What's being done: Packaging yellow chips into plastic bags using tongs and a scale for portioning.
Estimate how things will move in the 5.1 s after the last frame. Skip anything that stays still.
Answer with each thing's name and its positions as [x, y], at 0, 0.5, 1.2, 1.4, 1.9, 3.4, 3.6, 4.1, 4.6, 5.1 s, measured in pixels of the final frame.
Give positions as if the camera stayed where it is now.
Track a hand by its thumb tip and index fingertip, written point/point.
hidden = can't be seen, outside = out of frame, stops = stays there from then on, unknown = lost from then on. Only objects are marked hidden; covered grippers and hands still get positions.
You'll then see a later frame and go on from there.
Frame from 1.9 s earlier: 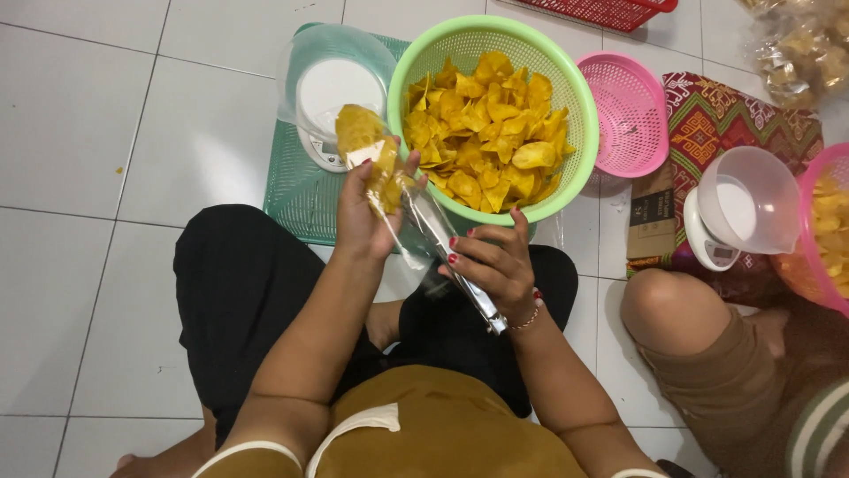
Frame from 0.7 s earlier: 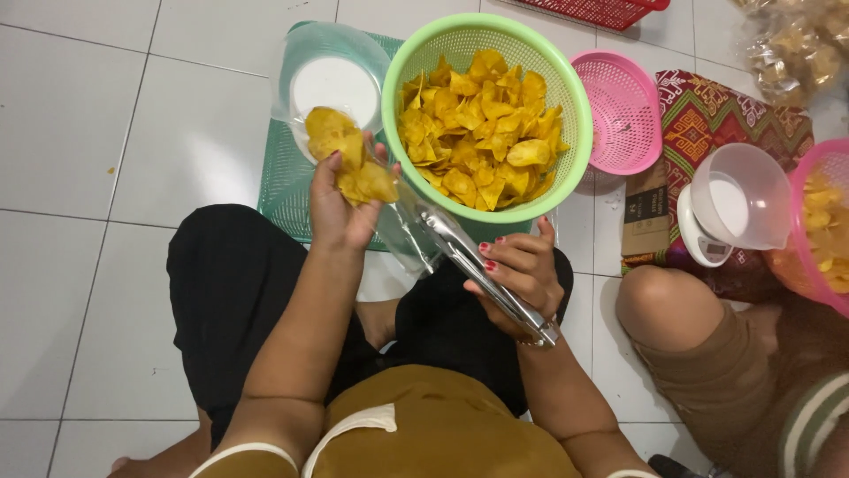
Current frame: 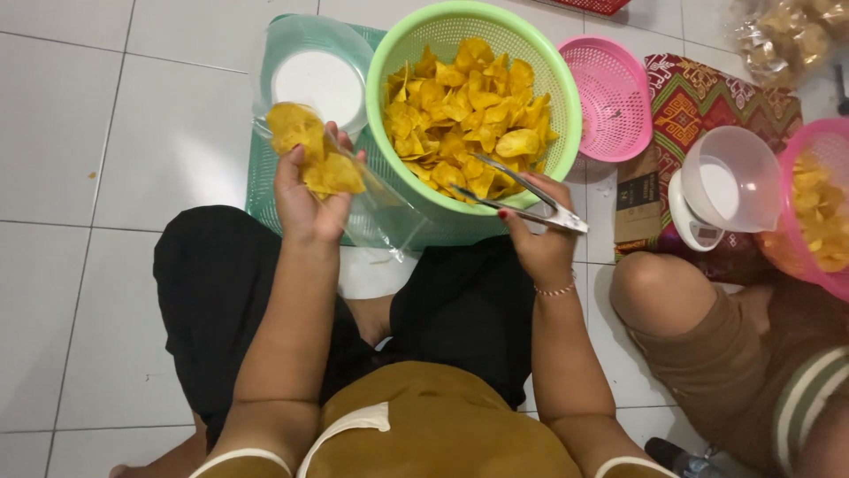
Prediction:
metal tongs: [524, 198] [528, 172] [528, 196] [498, 204] [495, 202] [540, 185] [543, 187] [549, 193] stops
right hand: [498, 207]/[528, 180] [507, 172]/[524, 162] [500, 199]/[521, 179] [474, 206]/[489, 191] [472, 205]/[488, 190] [528, 188]/[547, 175] [530, 189]/[545, 178] [532, 192]/[547, 184] [543, 192]/[553, 185] [540, 191]/[554, 182]

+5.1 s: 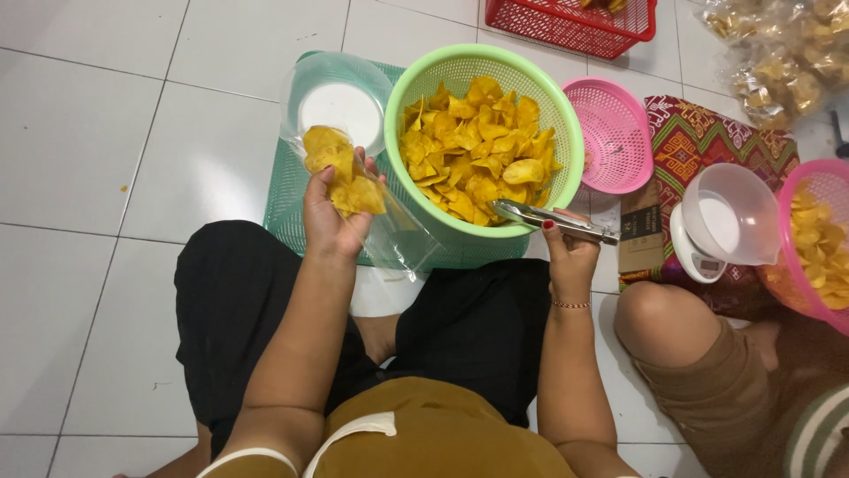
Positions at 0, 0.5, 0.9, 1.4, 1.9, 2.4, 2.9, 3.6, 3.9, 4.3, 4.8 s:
metal tongs: [556, 222] [554, 223] [557, 223] [561, 224] [570, 242] [523, 268] [493, 251] [481, 241] [474, 239] stops
clear plastic bag of chips: [359, 195] [360, 195] [360, 195] [361, 194] [359, 194] [373, 196] [394, 206] [395, 203] [396, 194] stops
yellow chip: hidden hidden hidden hidden [486, 213] [424, 257] [407, 225] [405, 218] [406, 214] [403, 209] [406, 207]
left hand: [330, 171]/[345, 151] [331, 170]/[346, 151] [332, 171]/[347, 152] [331, 172]/[346, 153] [322, 170]/[339, 153] [340, 174]/[354, 154] [373, 182]/[382, 161] [374, 181]/[368, 159] [376, 183]/[368, 158] [373, 183]/[368, 161] [387, 186]/[372, 164]
right hand: [543, 219]/[556, 211] [540, 221]/[552, 213] [545, 220]/[556, 212] [558, 221]/[564, 214] [585, 245]/[580, 231] [527, 273]/[528, 256] [494, 252]/[498, 241] [492, 242]/[488, 232] [484, 239]/[482, 228] [474, 235]/[472, 222] [474, 240]/[474, 231]

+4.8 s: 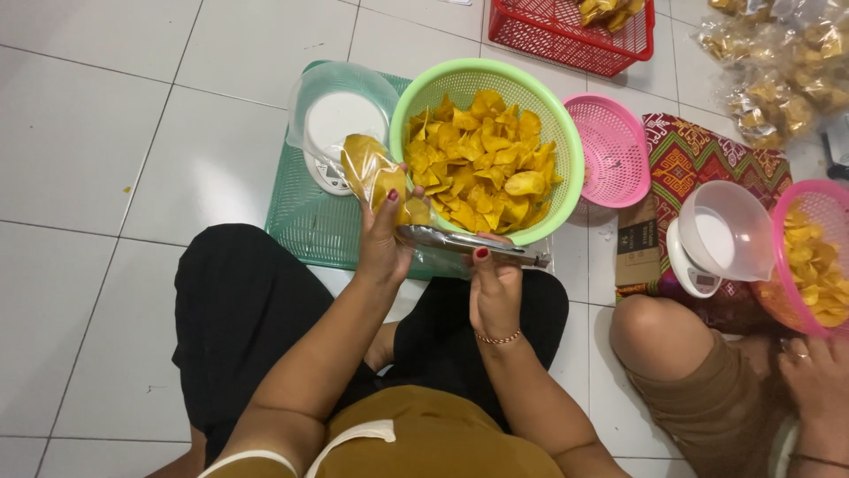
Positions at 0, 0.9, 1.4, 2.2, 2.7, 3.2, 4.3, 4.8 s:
metal tongs: [472, 246] [469, 249] [486, 259] [467, 275] [492, 277] [492, 267] [497, 277] [497, 278]
clear plastic bag of chips: [398, 197] [381, 201] [381, 200] [385, 202] [389, 204] [391, 203] stops
yellow chip: [413, 212] [398, 199] [395, 203] [406, 206] [407, 210] [408, 213] hidden hidden
left hand: [394, 192]/[380, 170] [372, 183]/[358, 169] [366, 184]/[357, 168] [375, 187]/[378, 167] [380, 190]/[377, 170] stops
right hand: [478, 246]/[478, 237] [454, 266]/[476, 234] [466, 264]/[482, 242] [448, 283]/[469, 266] [475, 285]/[498, 266] [474, 274]/[496, 255] [479, 282]/[499, 272] [480, 280]/[498, 271]

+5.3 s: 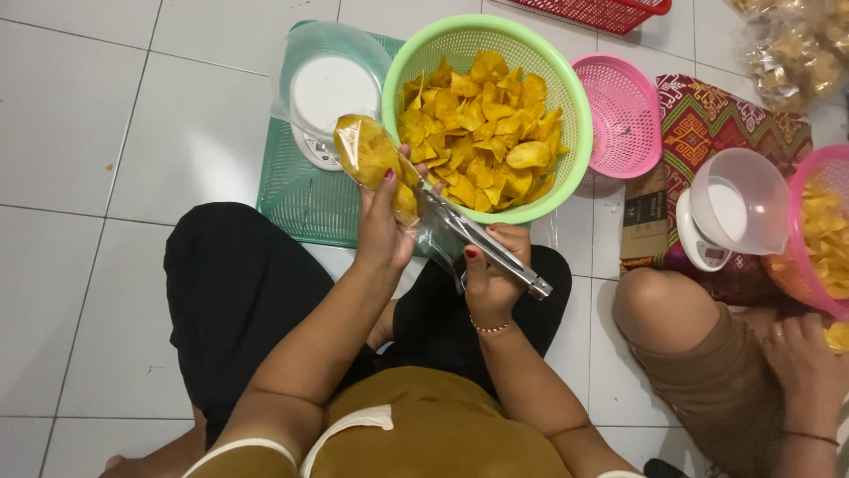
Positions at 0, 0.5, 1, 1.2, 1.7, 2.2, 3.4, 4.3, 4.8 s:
metal tongs: [483, 242] [528, 264] [513, 139] [481, 71] [427, 166] [478, 212] [449, 88] [688, 103] [636, 173]
clear plastic bag of chips: [391, 183] [354, 171] [386, 139] [367, 82] [269, 104] [269, 104] [359, 43] [661, 76] [618, 127]
left hand: [390, 173]/[378, 150] [332, 143]/[343, 125] [334, 142]/[376, 134] [410, 195]/[435, 183] [537, 375]/[528, 329] [454, 283]/[442, 262] [373, 288]/[381, 283] [400, 235]/[414, 218] [408, 235]/[426, 219]
right hand: [470, 247]/[490, 237] [491, 285]/[537, 248] [486, 148]/[519, 124] [450, 78]/[483, 53] [425, 175]/[451, 155] [460, 234]/[491, 197] [428, 99]/[446, 77] [670, 98]/[687, 91] [624, 164]/[637, 159]

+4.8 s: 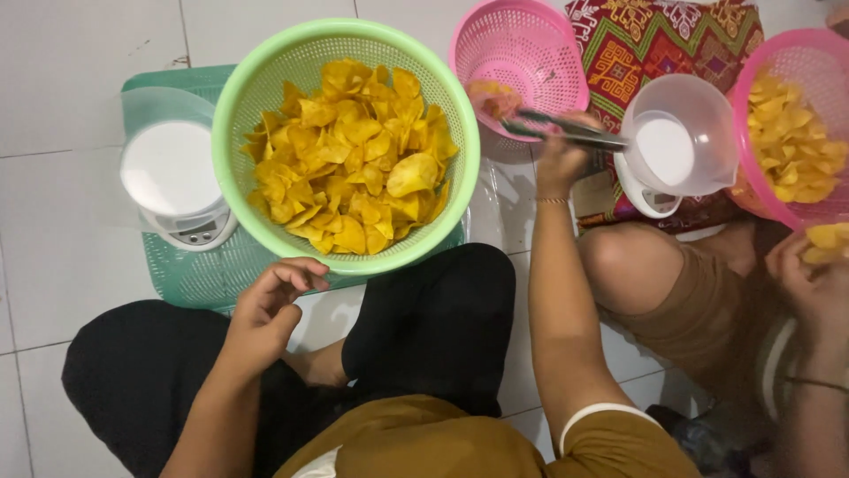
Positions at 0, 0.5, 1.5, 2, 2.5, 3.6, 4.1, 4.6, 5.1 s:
metal tongs: [566, 130] [506, 179] [566, 286] [390, 309] [372, 297] [382, 306] [364, 369] [383, 335] [377, 325]
empty clear plastic bag: hidden [481, 199] [469, 318] [370, 367] [258, 274] [254, 317] [326, 395] [339, 375] [336, 371]
left hand: [297, 310]/[305, 293] [344, 324]/[371, 323] [407, 320]/[433, 295] [207, 294]/[216, 291] [314, 324]/[314, 307] [122, 328]/[145, 297] [344, 375]/[338, 373] [334, 358]/[338, 362] [335, 356]/[338, 353]
right hand: [550, 122]/[564, 114] [502, 156]/[502, 163] [527, 283]/[525, 248] [372, 349]/[371, 323] [327, 310]/[330, 288] [344, 326]/[344, 292] [333, 390]/[341, 374] [367, 368]/[352, 340] [358, 357]/[360, 350]

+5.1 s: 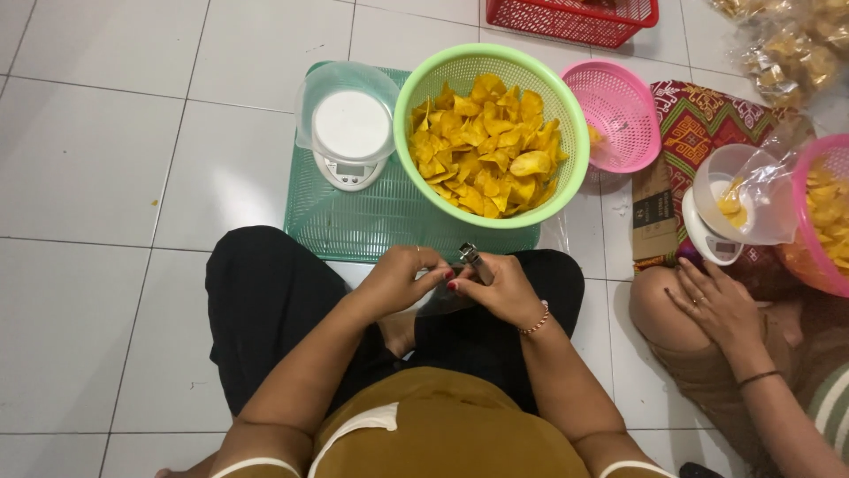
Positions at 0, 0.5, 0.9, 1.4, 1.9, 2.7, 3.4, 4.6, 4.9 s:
metal tongs: [476, 264] [481, 268] [472, 268] [465, 262] [479, 257] [494, 266] [494, 254] [484, 271] [479, 278]
empty clear plastic bag: [435, 295] [431, 305] [428, 308] [431, 314] [446, 276] [415, 224] [455, 215] [437, 249] [413, 236]
left hand: [445, 274]/[445, 276] [445, 293]/[435, 285] [442, 294]/[435, 284] [445, 297]/[437, 286] [445, 266]/[436, 241] [323, 167]/[330, 141] [403, 225]/[413, 120] [430, 250]/[411, 190] [414, 238]/[405, 175]
right hand: [454, 289]/[457, 284] [455, 282]/[455, 285] [450, 291]/[457, 286] [448, 290]/[455, 275] [455, 276]/[462, 271] [469, 257]/[470, 241] [475, 233]/[478, 219] [476, 259]/[460, 248] [472, 268]/[457, 258]

